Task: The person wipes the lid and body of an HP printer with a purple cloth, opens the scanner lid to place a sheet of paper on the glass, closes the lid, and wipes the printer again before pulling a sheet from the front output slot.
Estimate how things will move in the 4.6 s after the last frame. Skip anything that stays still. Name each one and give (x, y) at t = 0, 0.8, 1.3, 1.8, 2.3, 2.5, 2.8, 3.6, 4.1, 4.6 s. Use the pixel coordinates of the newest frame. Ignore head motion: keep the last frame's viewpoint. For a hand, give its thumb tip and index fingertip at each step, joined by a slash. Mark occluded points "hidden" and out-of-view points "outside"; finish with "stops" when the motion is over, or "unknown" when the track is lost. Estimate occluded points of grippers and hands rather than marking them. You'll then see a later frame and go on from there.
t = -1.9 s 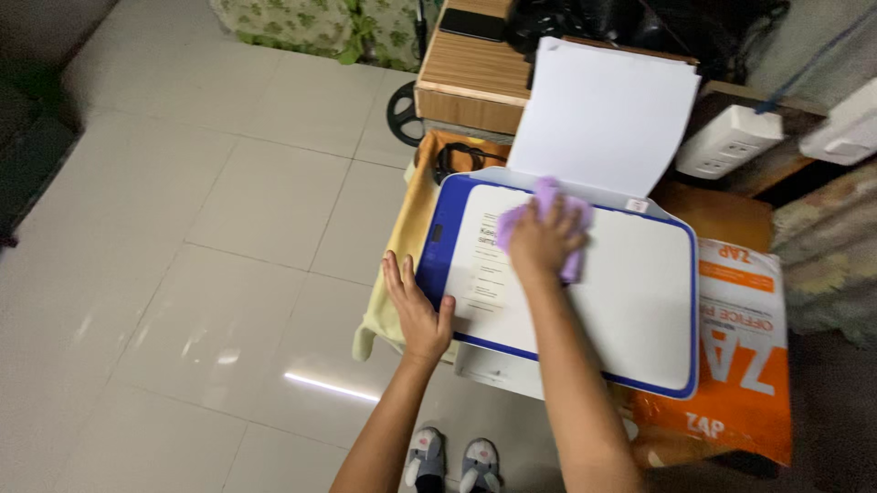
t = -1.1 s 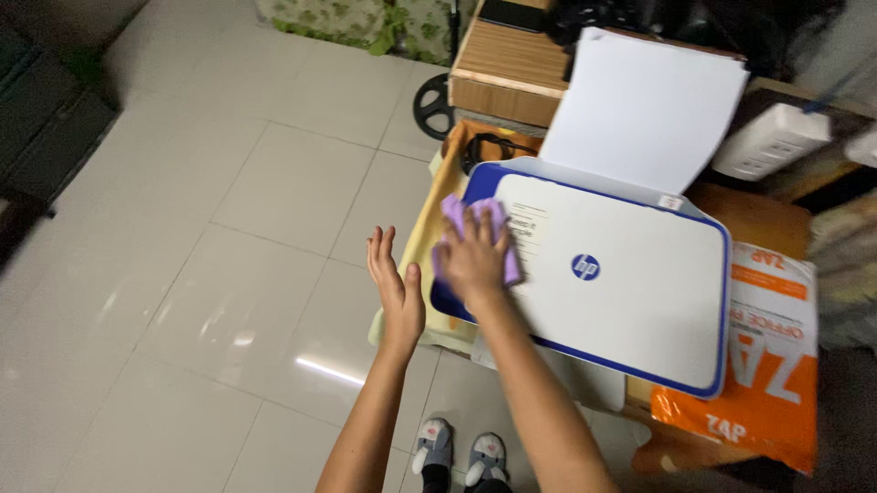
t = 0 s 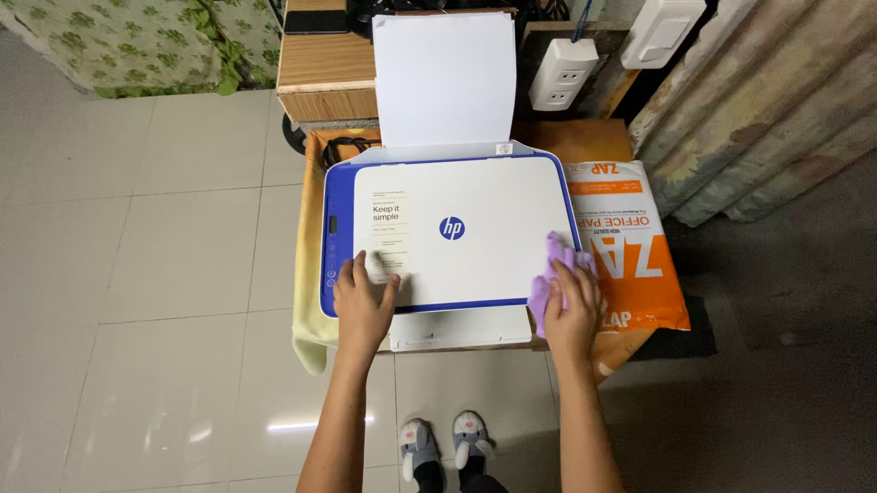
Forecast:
purple cloth: (559, 278) (581, 238) (601, 134) (580, 91) outside outside outside outside (380, 60) (348, 157)
white HP scanner lid: (462, 230) (463, 213) (467, 128) (449, 72) (457, 68) stops
left hand: (396, 280)/(360, 254) (302, 250)/(319, 232) (303, 166)/(306, 128) (316, 76)/(307, 51) (356, 129)/(322, 103) (362, 181)/(327, 152) (372, 208)/(334, 179) (372, 210)/(333, 182) (356, 205)/(328, 183) (370, 214)/(342, 187)
right hand: (554, 283)/(557, 262) (561, 282)/(576, 265) (601, 236)/(610, 220) (562, 234)/(566, 217) (515, 186)/(517, 172) (515, 120)/(523, 101) (479, 62)/(533, 34) (491, 65)/(491, 12) (463, 147)/(460, 109) (393, 210)/(375, 186)

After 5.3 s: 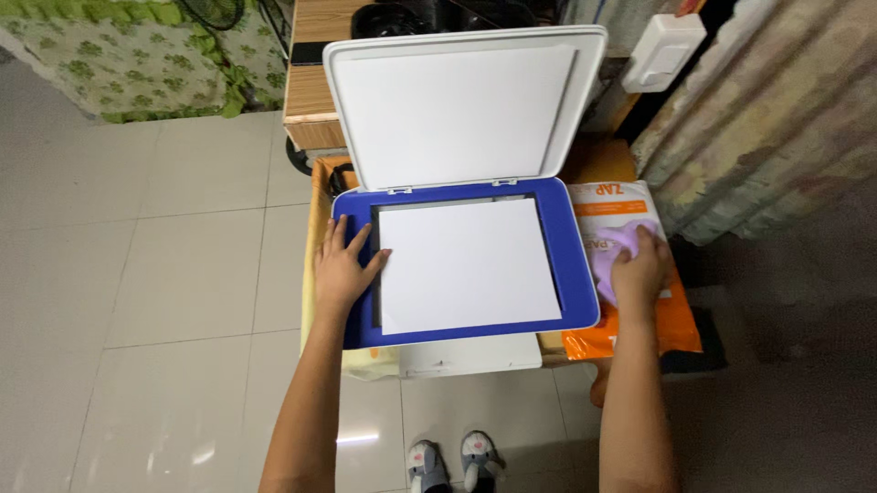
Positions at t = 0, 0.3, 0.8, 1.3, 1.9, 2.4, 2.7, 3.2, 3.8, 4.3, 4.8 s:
purple cloth: (621, 255) (643, 290) stops
white sheet of paper: (466, 266) (466, 266) (466, 266) (463, 271) (455, 266) (460, 265) (474, 226) (483, 226) (464, 250) stops
left hand: (389, 253)/(367, 226) (385, 251)/(365, 227) (376, 249)/(362, 229) (374, 246)/(356, 225) (444, 244)/(431, 192) (426, 214)/(429, 201) (397, 211)/(397, 197) (393, 271)/(410, 249) (423, 316)/(437, 300) (416, 299)/(417, 284) (405, 285)/(393, 256)
right hand: (623, 248)/(639, 226) (563, 241)/(575, 224) (518, 217)/(533, 197) (521, 224)/(530, 214) (496, 204)/(489, 197) (526, 183)/(525, 170) (562, 155)/(559, 143) (581, 213)/(584, 201) (544, 266)/(546, 252) (532, 270)/(536, 255) (504, 282)/(517, 253)

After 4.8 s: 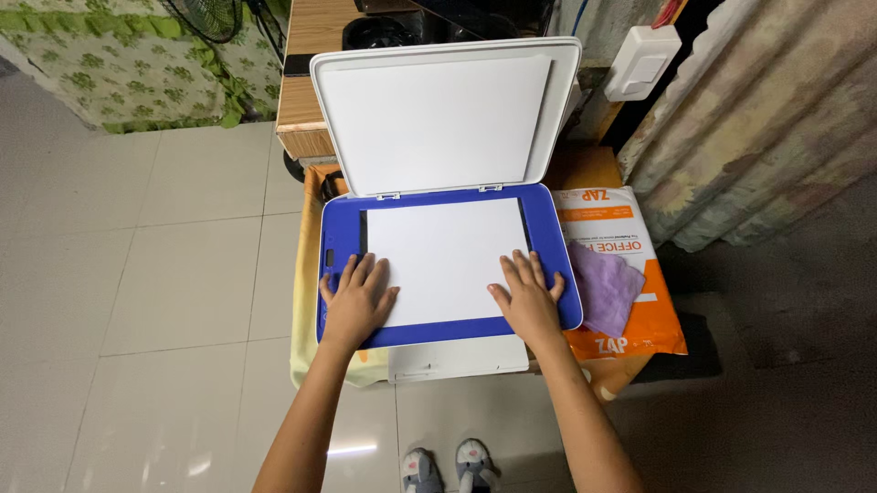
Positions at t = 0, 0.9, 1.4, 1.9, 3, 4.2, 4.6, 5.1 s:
white HP scanner lid: (445, 118) (445, 118) (445, 118) (437, 117) (451, 215) (455, 263) stops
left hand: (393, 290)/(382, 262) (399, 291)/(385, 262) (371, 249)/(349, 218) (351, 82)/(310, 30) (344, 260)/(297, 227) (349, 346)/(355, 328) (365, 326)/(362, 302) (392, 313)/(364, 281)
right hand: (491, 287)/(504, 259) (495, 287)/(511, 261) (503, 275)/(517, 250) (510, 273)/(522, 247) (624, 218)/(594, 199) (558, 298)/(573, 284) (532, 298)/(547, 281) (500, 311)/(516, 284)

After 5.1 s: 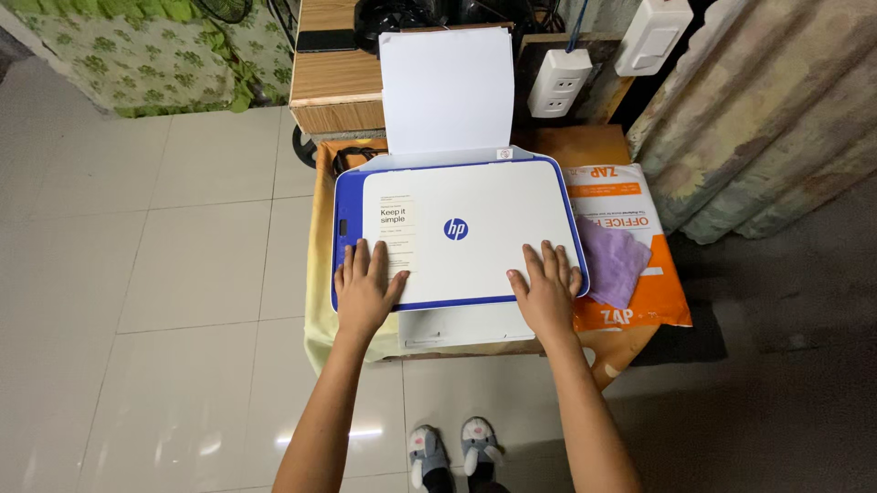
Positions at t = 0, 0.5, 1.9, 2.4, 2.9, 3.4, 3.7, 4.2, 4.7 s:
purple cloth: (612, 263) (612, 263) (571, 203) (509, 224) (385, 222) (505, 174) (513, 176) (385, 229) (495, 261)
left hand: (405, 274)/(377, 243) (399, 269)/(375, 243) (388, 265)/(370, 242) (389, 265)/(368, 239) (391, 263)/(364, 235) (391, 262)/(361, 235) (392, 262)/(361, 235) (394, 265)/(361, 235) (386, 264)/(358, 240)
right hand: (509, 274)/(526, 249) (513, 321)/(524, 319) (590, 238)/(609, 226) (489, 234)/(513, 196) (376, 245)/(367, 217) (494, 190)/(500, 172) (488, 179)/(508, 157) (376, 257)/(368, 226) (487, 280)/(490, 246)

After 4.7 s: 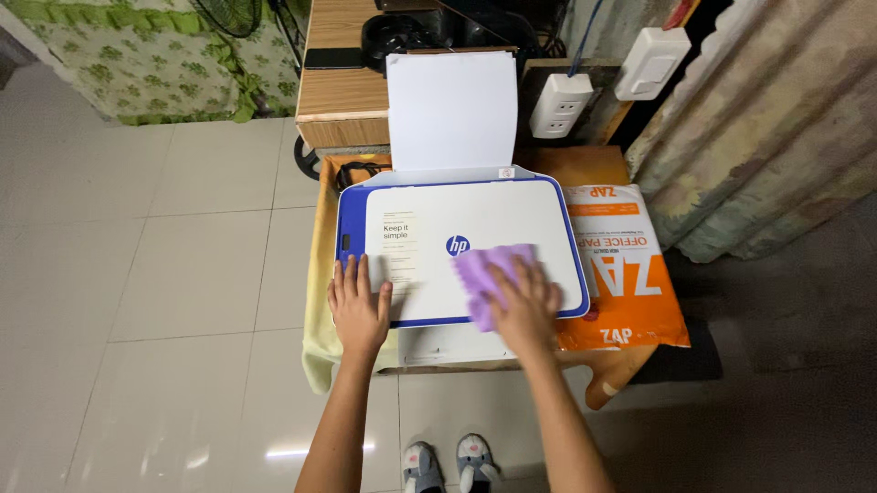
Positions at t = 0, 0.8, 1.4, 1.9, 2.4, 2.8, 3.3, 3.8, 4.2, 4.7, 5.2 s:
purple cloth: (496, 281) (425, 342) (495, 344) (406, 357) (476, 337) (431, 348) (431, 348) (493, 340) (421, 346) (457, 343) (572, 348)
right hand: (488, 299)/(491, 266) (426, 363)/(413, 340) (500, 344)/(496, 317) (418, 358)/(410, 347) (477, 321)/(490, 303) (440, 348)/(432, 322) (442, 347)/(435, 321) (494, 328)/(495, 314) (432, 349)/(422, 328) (468, 341)/(452, 319) (577, 344)/(560, 322)

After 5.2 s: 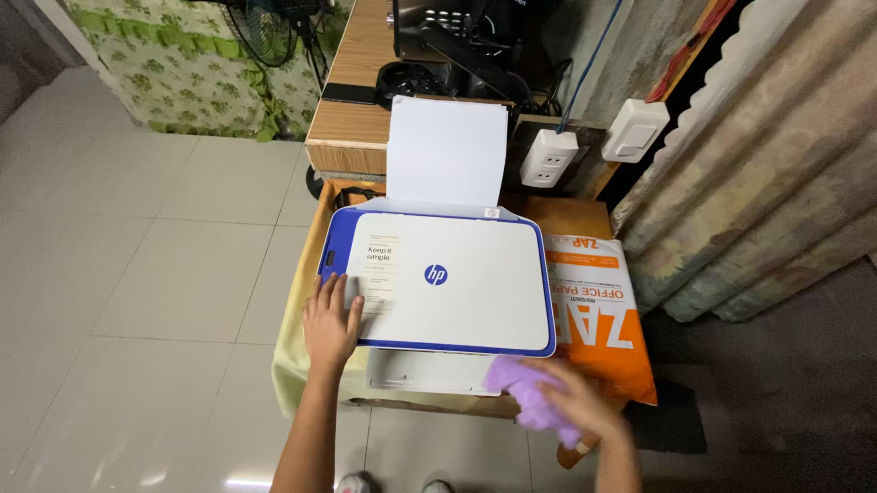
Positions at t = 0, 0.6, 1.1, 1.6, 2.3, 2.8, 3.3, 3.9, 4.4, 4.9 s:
purple cloth: (530, 392) (475, 301) (396, 266) (336, 242) (339, 300) (500, 260) (378, 227) (513, 236) (520, 255) (522, 291)
left hand: (360, 298)/(342, 277) (349, 297)/(338, 273) (291, 266)/(308, 251) (278, 253)/(294, 241) (323, 238)/(330, 224) (390, 260)/(386, 234) (413, 245)/(403, 220) (436, 261)/(419, 230) (437, 259)/(420, 229) (404, 277)/(416, 255)
right hand: (536, 389)/(522, 364) (490, 299)/(512, 272) (377, 273)/(399, 251) (321, 250)/(328, 226) (331, 304)/(334, 285) (490, 256)/(508, 238) (388, 249)/(385, 226) (516, 230)/(530, 214) (524, 248)/(543, 238) (517, 288)/(544, 272)

